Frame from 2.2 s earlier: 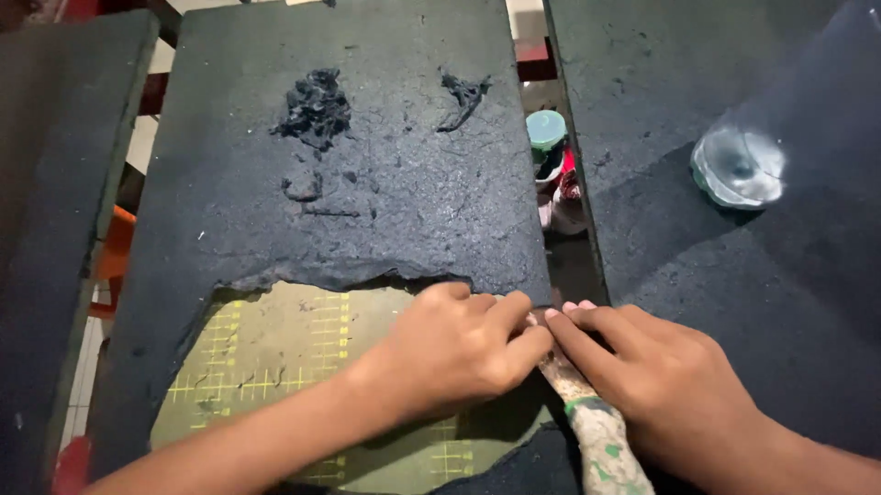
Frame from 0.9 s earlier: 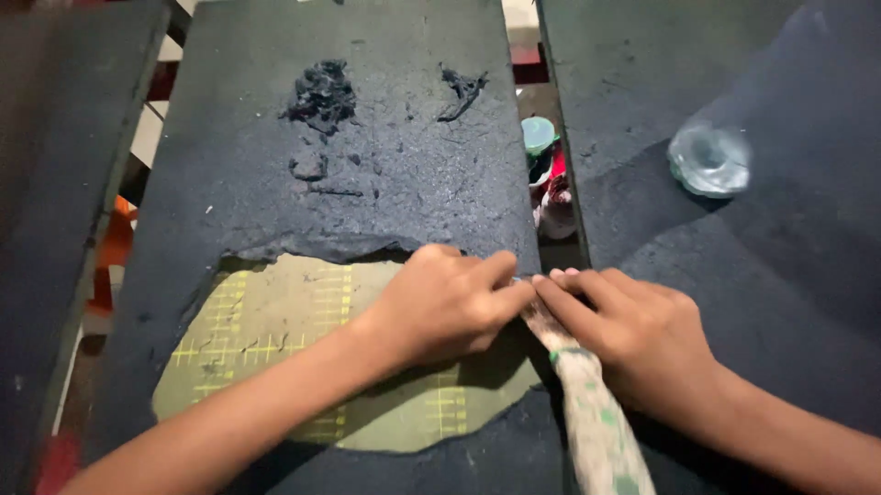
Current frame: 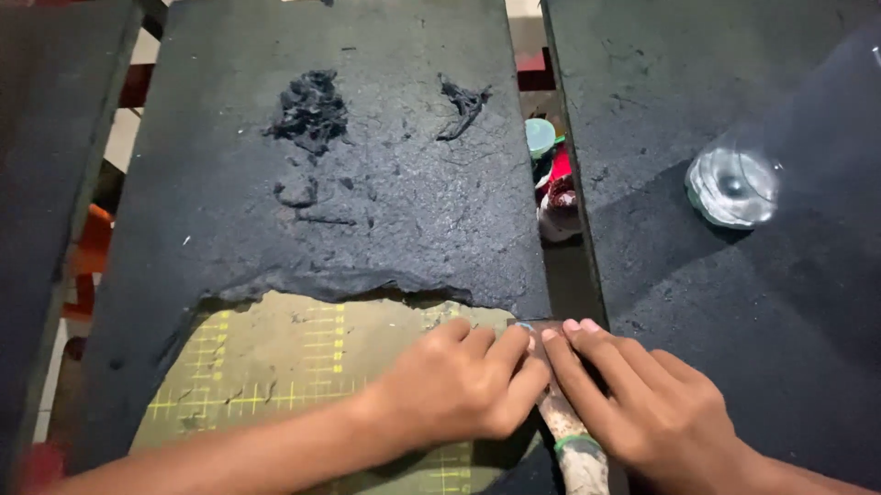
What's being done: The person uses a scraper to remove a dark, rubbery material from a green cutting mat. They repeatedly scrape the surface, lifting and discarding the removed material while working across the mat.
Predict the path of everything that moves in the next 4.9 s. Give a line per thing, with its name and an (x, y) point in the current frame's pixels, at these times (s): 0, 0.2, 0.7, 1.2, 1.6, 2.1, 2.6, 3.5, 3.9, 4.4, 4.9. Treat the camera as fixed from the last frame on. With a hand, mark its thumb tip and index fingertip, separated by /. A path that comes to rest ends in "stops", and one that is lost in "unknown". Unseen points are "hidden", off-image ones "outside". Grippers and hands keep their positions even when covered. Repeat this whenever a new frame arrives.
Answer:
metal scraper with worn white-green handle: (578, 447) (572, 430) (618, 387) (603, 428) (573, 438) (603, 480) (621, 437) (591, 419) (605, 396) (561, 394) (565, 400)
dark rubbery sheet: (372, 258) (378, 249) (372, 247) (364, 266) (365, 259) (361, 270) (361, 265) (360, 260) (368, 266) (358, 256) (342, 295)
left hand: (538, 349)/(515, 373) (547, 339)/(522, 365) (539, 306)/(533, 321) (518, 361)/(531, 352) (527, 340)/(520, 351) (533, 374)/(524, 387) (541, 342)/(537, 353) (505, 348)/(513, 340) (503, 345)/(520, 330) (488, 325)/(494, 321) (303, 306)/(330, 227)
right hand: (561, 365)/(552, 338) (564, 342)/(553, 327) (583, 330)/(566, 299) (586, 385)/(569, 354) (560, 366)/(550, 342) (578, 393)/(557, 367) (586, 365)/(567, 335) (568, 359)/(554, 330) (598, 357)/(560, 345) (564, 355)/(528, 323) (570, 395)/(523, 350)

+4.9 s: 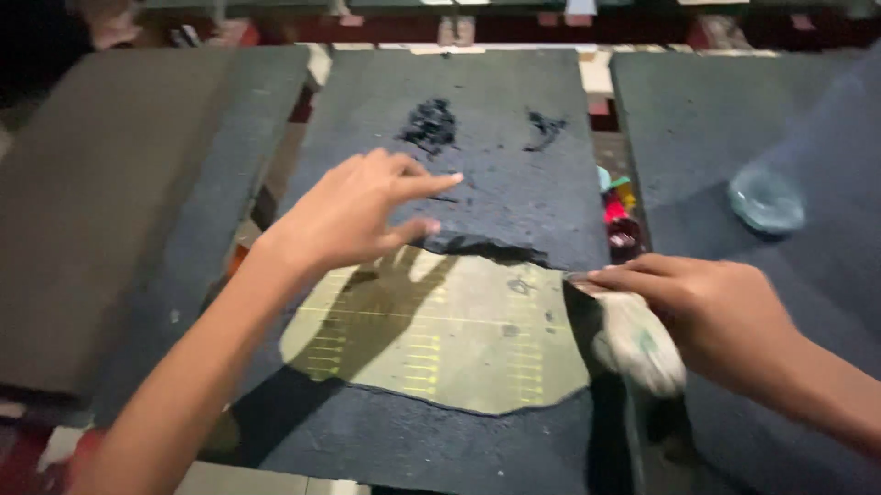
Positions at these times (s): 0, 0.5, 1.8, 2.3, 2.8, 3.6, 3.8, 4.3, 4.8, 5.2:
metal scraper with worn white-green handle: (622, 319) (514, 358) (459, 339) (456, 337) (461, 354) (452, 354) (448, 363) (396, 346) (377, 332) (378, 329)
dark rubbery sheet: (461, 227) (450, 223) (448, 221) (448, 221) (445, 223) (439, 225) (436, 227) (443, 217) (446, 219) (428, 220)
left hand: (436, 229)/(459, 180) (371, 243)/(378, 227) (355, 241)/(376, 224) (354, 217)/(363, 225) (336, 220)/(356, 232) (338, 247)/(304, 254) (332, 237)/(288, 244) (323, 238)/(322, 249) (326, 237)/(315, 244) (311, 223)/(311, 246)
right hand: (626, 318)/(591, 279) (485, 332)/(459, 302) (414, 356)/(406, 275) (406, 356)/(405, 297) (411, 371)/(411, 323) (426, 321)/(399, 316) (414, 335)/(404, 327) (361, 316)/(353, 306) (354, 301)/(330, 289) (353, 297)/(329, 287)

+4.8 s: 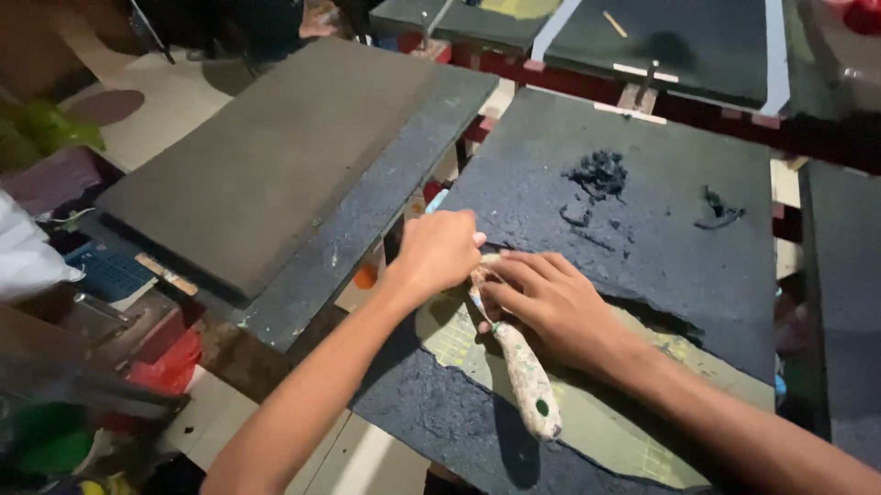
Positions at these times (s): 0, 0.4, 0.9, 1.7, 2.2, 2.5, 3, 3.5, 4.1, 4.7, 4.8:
metal scraper with worn white-green handle: (512, 344) (513, 341) (519, 332) (517, 342) (518, 337) (512, 340) (533, 323) (503, 345) (511, 329) (528, 325) (526, 326)
left hand: (479, 242)/(462, 244) (498, 223)/(474, 244) (478, 238)/(465, 253) (480, 236)/(465, 247) (480, 237)/(466, 245) (480, 236)/(467, 245) (477, 232)/(465, 245) stops
right hand: (498, 307)/(483, 288) (499, 303)/(481, 285) (497, 298)/(486, 277) (502, 301)/(481, 278) (516, 295)/(507, 274) (493, 301)/(479, 286) (520, 295)/(505, 274) (486, 307)/(469, 290) (497, 306)/(487, 285) (517, 300)/(504, 272) (519, 303)/(503, 278)

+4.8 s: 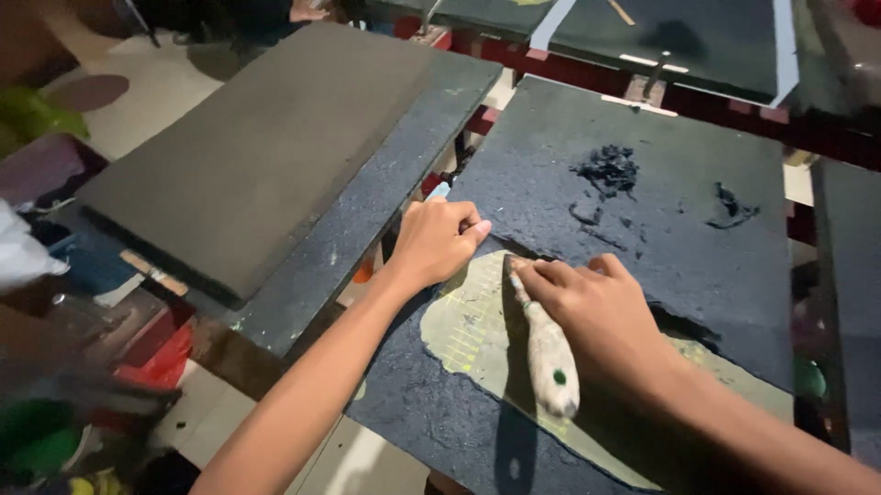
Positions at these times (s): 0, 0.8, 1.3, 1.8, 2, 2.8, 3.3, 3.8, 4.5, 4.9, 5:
metal scraper with worn white-green handle: (541, 330) (528, 339) (530, 341) (533, 343) (536, 343) (535, 343) (543, 344) (536, 344) (599, 235) (609, 160) (608, 158)
dark rubbery sheet: (613, 253) (606, 254) (608, 254) (609, 253) (611, 253) (610, 254) (608, 254) (601, 252) (557, 224) (620, 252) (621, 253)
right hand: (534, 305)/(516, 279) (537, 301)/(524, 278) (542, 304)/(518, 278) (537, 309)/(517, 275) (536, 308)/(516, 275) (532, 301)/(516, 279) (532, 302)/(514, 278) (519, 302)/(497, 282) (570, 249)/(561, 237) (576, 200)/(575, 202) (575, 200)/(576, 205)

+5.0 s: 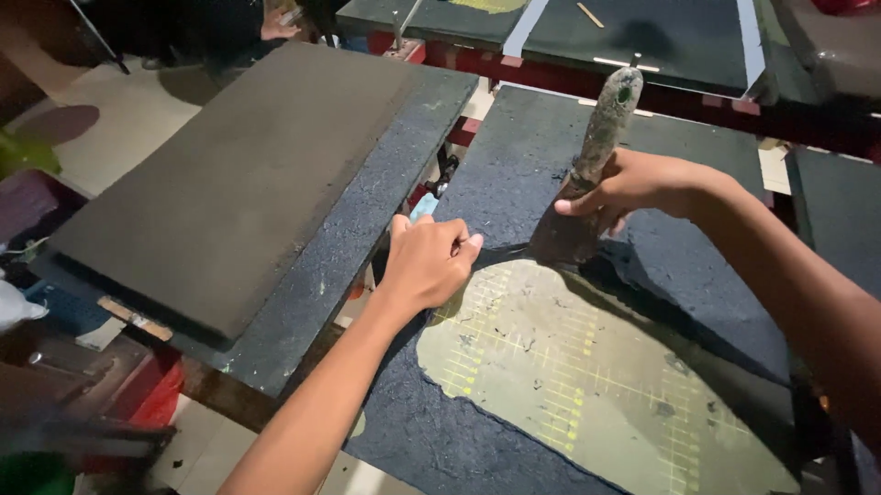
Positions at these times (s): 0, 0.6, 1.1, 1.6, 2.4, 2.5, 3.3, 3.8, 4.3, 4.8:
metal scraper with worn white-green handle: (588, 168) (735, 238) (731, 218) (782, 239) (607, 411) (591, 384) (538, 348) (518, 300) (505, 313) (656, 293)
dark rubbery sheet: (608, 261) (586, 258) (597, 257) (607, 261) (588, 264) (590, 259) (581, 260) (573, 243) (587, 256) (578, 259)
left hand: (478, 236)/(458, 265) (473, 215)/(453, 271) (486, 241)/(463, 263) (504, 256)/(490, 238) (462, 299)/(440, 287) (460, 288)/(435, 290) (444, 277)/(442, 290) (444, 277)/(438, 287) (435, 271)/(430, 286) (464, 283)/(432, 280)
right hand: (559, 212)/(560, 215) (658, 267)/(634, 266) (682, 246)/(668, 248) (714, 252)/(718, 266) (618, 394)/(546, 357) (630, 376)/(542, 329) (549, 374)/(508, 334) (539, 313)/(497, 289) (526, 331)/(489, 300) (686, 324)/(660, 266)

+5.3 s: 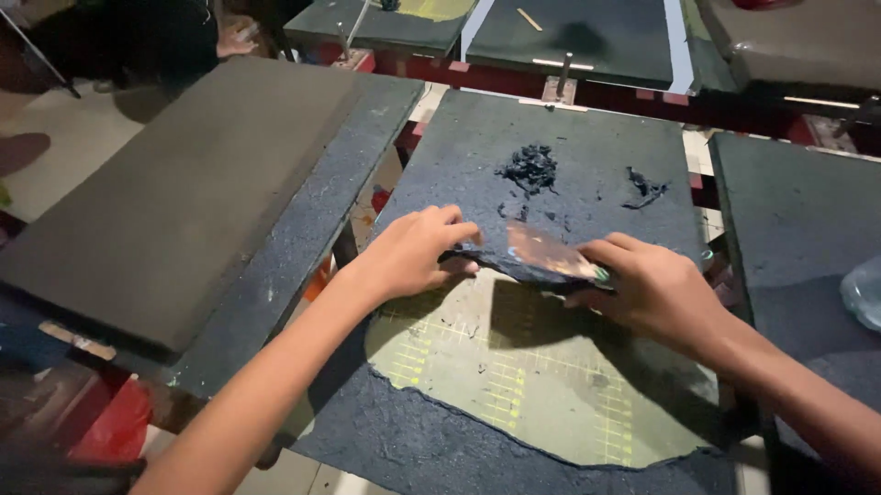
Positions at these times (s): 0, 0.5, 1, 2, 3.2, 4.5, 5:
metal scraper with worn white-green handle: (578, 265) (593, 225) (660, 206) (714, 433) (676, 400) (693, 393) outside
dark rubbery sheet: (523, 264) (525, 245) (557, 258) (529, 243) (544, 240) (547, 248) (537, 250)
left hand: (472, 264)/(470, 246) (467, 235)/(470, 224) (532, 266)/(525, 223) (653, 305)/(617, 284) (668, 304)/(627, 291) (671, 296)/(625, 292) (658, 288)/(617, 284)
right hand: (577, 300)/(582, 260) (578, 257)/(582, 247) (669, 240)/(658, 176) outside/(677, 441) (667, 360)/(665, 338) (686, 337)/(673, 329) (790, 301)/(787, 316)

